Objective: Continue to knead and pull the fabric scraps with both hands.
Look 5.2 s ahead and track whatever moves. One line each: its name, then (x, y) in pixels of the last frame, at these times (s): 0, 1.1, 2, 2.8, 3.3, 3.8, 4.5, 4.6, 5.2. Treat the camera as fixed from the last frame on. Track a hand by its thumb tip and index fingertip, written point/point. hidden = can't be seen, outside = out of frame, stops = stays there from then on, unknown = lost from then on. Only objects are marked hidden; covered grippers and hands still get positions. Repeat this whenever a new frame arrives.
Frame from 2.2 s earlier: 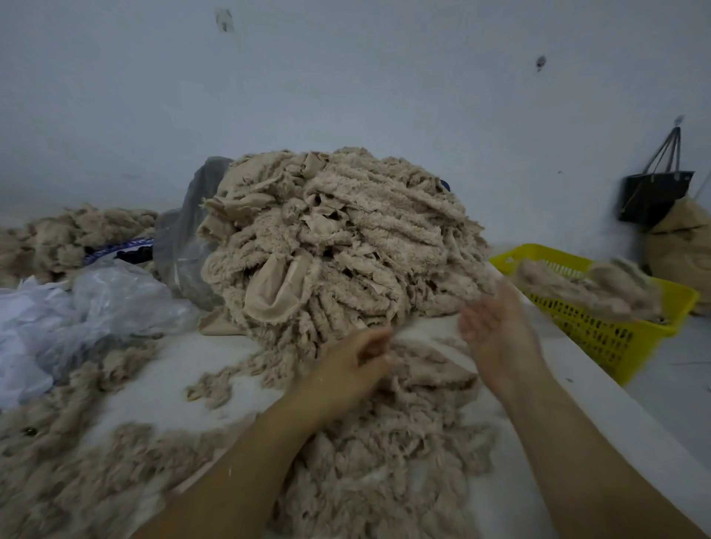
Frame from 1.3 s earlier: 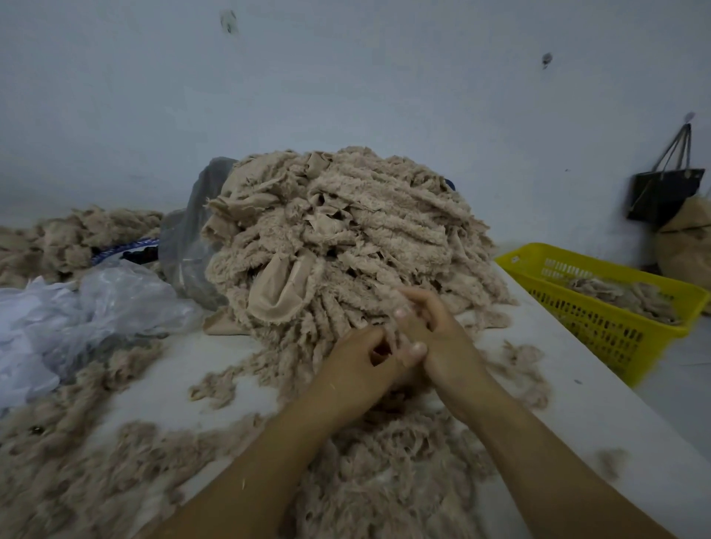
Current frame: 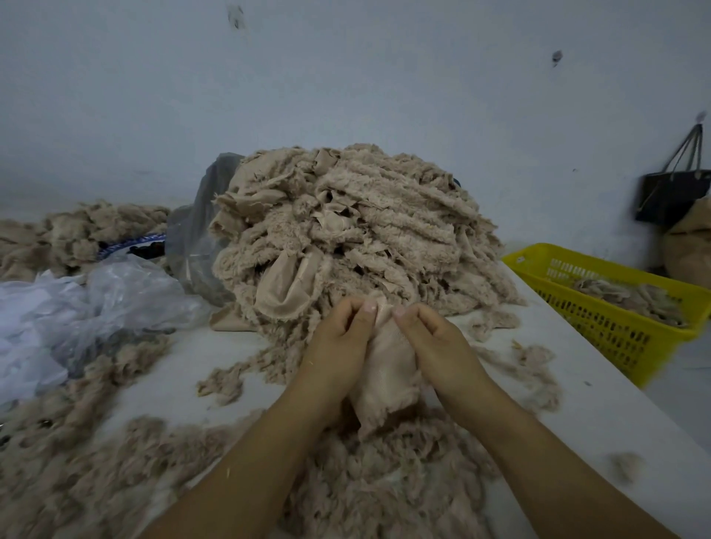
beige fuzzy fabric scrap: (384, 372) (355, 338) (335, 340) (406, 330) (382, 333) (398, 329) (399, 362) (434, 372) (535, 280)
beige fuzzy fabric scrap: hidden hidden hidden hidden hidden hidden hidden (283, 290) (366, 319)
left hand: (372, 297)/(380, 321) (376, 306)/(376, 322) (324, 291)/(330, 301) (332, 342)/(348, 325) (363, 328)/(384, 292) (292, 285)/(306, 295) (321, 296)/(323, 300) (282, 301)/(274, 295) (399, 329)/(403, 361)
right hand: (393, 305)/(401, 335) (476, 304)/(484, 324) (396, 298)/(384, 316) (462, 292)/(448, 300) (392, 311)/(379, 328) (443, 287)/(426, 305) (391, 342)/(384, 365) (435, 310)/(412, 321) (561, 274)/(527, 270)

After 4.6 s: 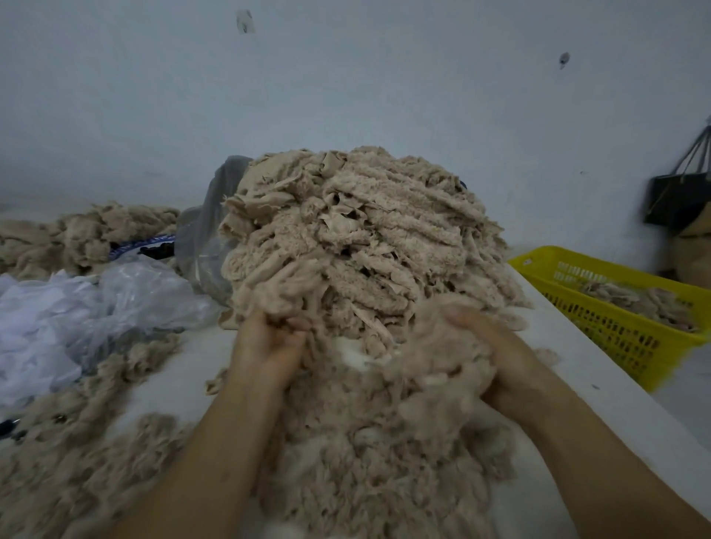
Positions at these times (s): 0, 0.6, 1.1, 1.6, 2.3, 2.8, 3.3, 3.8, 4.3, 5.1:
beige fuzzy fabric scrap: (442, 372) (542, 283) (529, 315) (529, 315) (529, 315) (529, 315) (533, 313) (535, 311) (599, 306) hidden
beige fuzzy fabric scrap: (291, 291) (373, 319) (397, 337) (373, 314) (403, 328) (394, 345) (544, 280) hidden hidden hidden
beige fuzzy fabric scrap: hidden hidden hidden hidden hidden hidden hidden hidden (388, 300) (401, 327)
left hand: (290, 302)/(282, 296) (406, 330)/(411, 362) (439, 361)/(409, 399) (312, 290)/(324, 285) (378, 315)/(386, 311) (378, 299)/(387, 310) (399, 345)/(404, 358) (405, 348)/(403, 367) (389, 299)/(390, 293) (366, 292)/(385, 304)
right hand: (443, 312)/(420, 322) (569, 277)/(535, 272) (399, 329)/(385, 337) (422, 329)/(418, 353) (445, 299)/(420, 305) (385, 320)/(371, 326) (573, 260)/(524, 258) (472, 311)/(459, 316) (540, 285)/(548, 270) (464, 301)/(450, 315)

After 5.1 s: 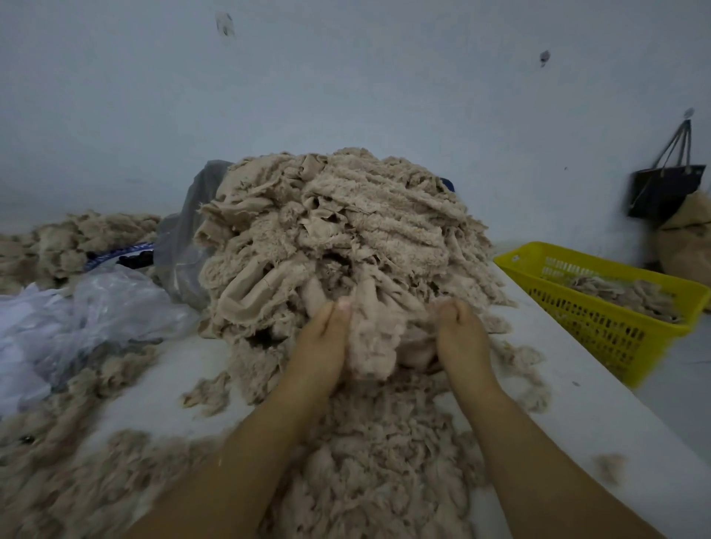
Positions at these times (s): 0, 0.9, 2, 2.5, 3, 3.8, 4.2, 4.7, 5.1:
beige fuzzy fabric scrap: (380, 331) (340, 346) (372, 324) (309, 328) (330, 318) (355, 333) (327, 304) (317, 313) (353, 343)
left hand: (342, 298)/(363, 309) (311, 281)/(301, 326) (359, 300)/(371, 310) (280, 277)/(293, 283) (300, 278)/(333, 279) (348, 328)/(350, 346) (261, 287)/(277, 281) (262, 284)/(292, 272) (343, 306)/(362, 308)
right hand: (444, 302)/(430, 317) (438, 318)/(429, 321) (408, 297)/(416, 310) (381, 305)/(385, 308) (365, 294)/(355, 308) (372, 343)/(366, 319) (442, 314)/(432, 297) (433, 322)/(443, 318) (391, 314)/(388, 335)

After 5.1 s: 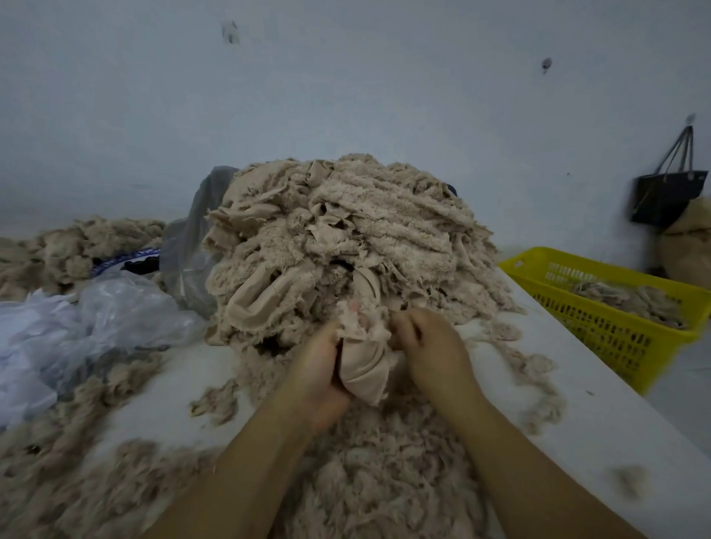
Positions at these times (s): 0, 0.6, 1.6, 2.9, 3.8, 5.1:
beige fuzzy fabric scrap: (364, 350) (383, 327) (373, 355) (346, 359) (391, 341) (398, 330)
left hand: (355, 313)/(375, 316) (328, 288)/(355, 315) (371, 325)/(374, 340) (289, 289)/(305, 296) (430, 363)/(407, 405) (405, 318)/(390, 315)
right hand: (401, 321)/(399, 342) (447, 321)/(437, 309) (379, 305)/(347, 331) (342, 357)/(370, 386) (390, 308)/(377, 319) (433, 276)/(408, 272)

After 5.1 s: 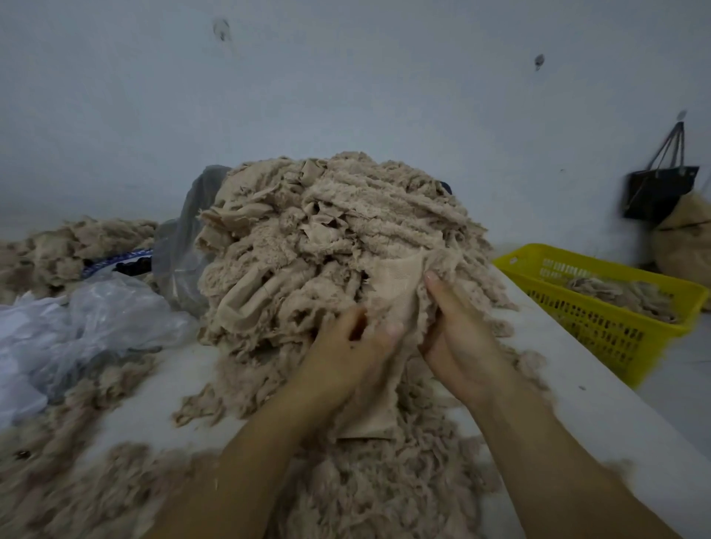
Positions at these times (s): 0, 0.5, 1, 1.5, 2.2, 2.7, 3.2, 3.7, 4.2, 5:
beige fuzzy fabric scrap: (391, 328) (374, 311) (421, 306) hidden hidden hidden hidden hidden hidden hidden
beige fuzzy fabric scrap: hidden hidden hidden (349, 327) (361, 319) (362, 348) (314, 344) (342, 329) (381, 327) (364, 313)
left hand: (397, 316)/(384, 313) (318, 291)/(340, 291) (326, 296)/(349, 310) (338, 327)/(339, 354) (314, 296)/(319, 300) (343, 297)/(361, 313) (298, 290)/(304, 307) (290, 283)/(299, 289) (406, 338)/(403, 384) (374, 322)/(374, 353)
right hand: (426, 274)/(401, 271) (468, 277)/(467, 273) (437, 277)/(420, 289) (376, 342)/(376, 343) (415, 296)/(406, 295) (370, 314)/(362, 328) (452, 300)/(456, 332) (362, 331)/(369, 356) (381, 350)/(381, 321) (386, 295)/(353, 318)

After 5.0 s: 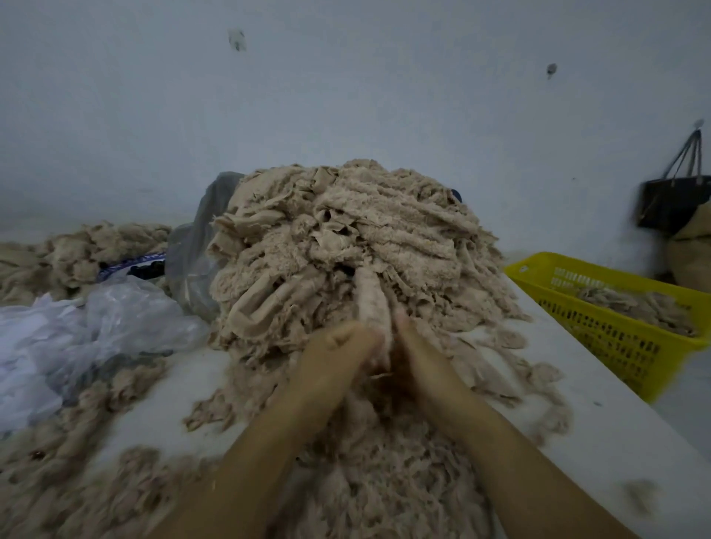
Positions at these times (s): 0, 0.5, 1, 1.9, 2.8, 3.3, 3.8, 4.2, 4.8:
beige fuzzy fabric scrap: (374, 322) (379, 350) (347, 373) (329, 354) (372, 337) (335, 319) (419, 308) hidden hidden
beige fuzzy fabric scrap: hidden hidden hidden hidden hidden hidden hidden (388, 331) (327, 335)
left hand: (385, 332)/(384, 363) (383, 315)/(399, 336) (365, 331)/(373, 334) (314, 296)/(337, 293) (359, 313)/(370, 312) (285, 301)/(295, 292) (347, 305)/(357, 292) (376, 344)/(393, 348) (285, 314)/(298, 318)
right hand: (397, 304)/(363, 327) (394, 306)/(376, 312) (364, 327)/(349, 349) (384, 309)/(357, 322) (382, 305)/(365, 302) (401, 297)/(414, 339) (421, 305)/(403, 322) (405, 332)/(413, 322) (392, 333)/(406, 362)

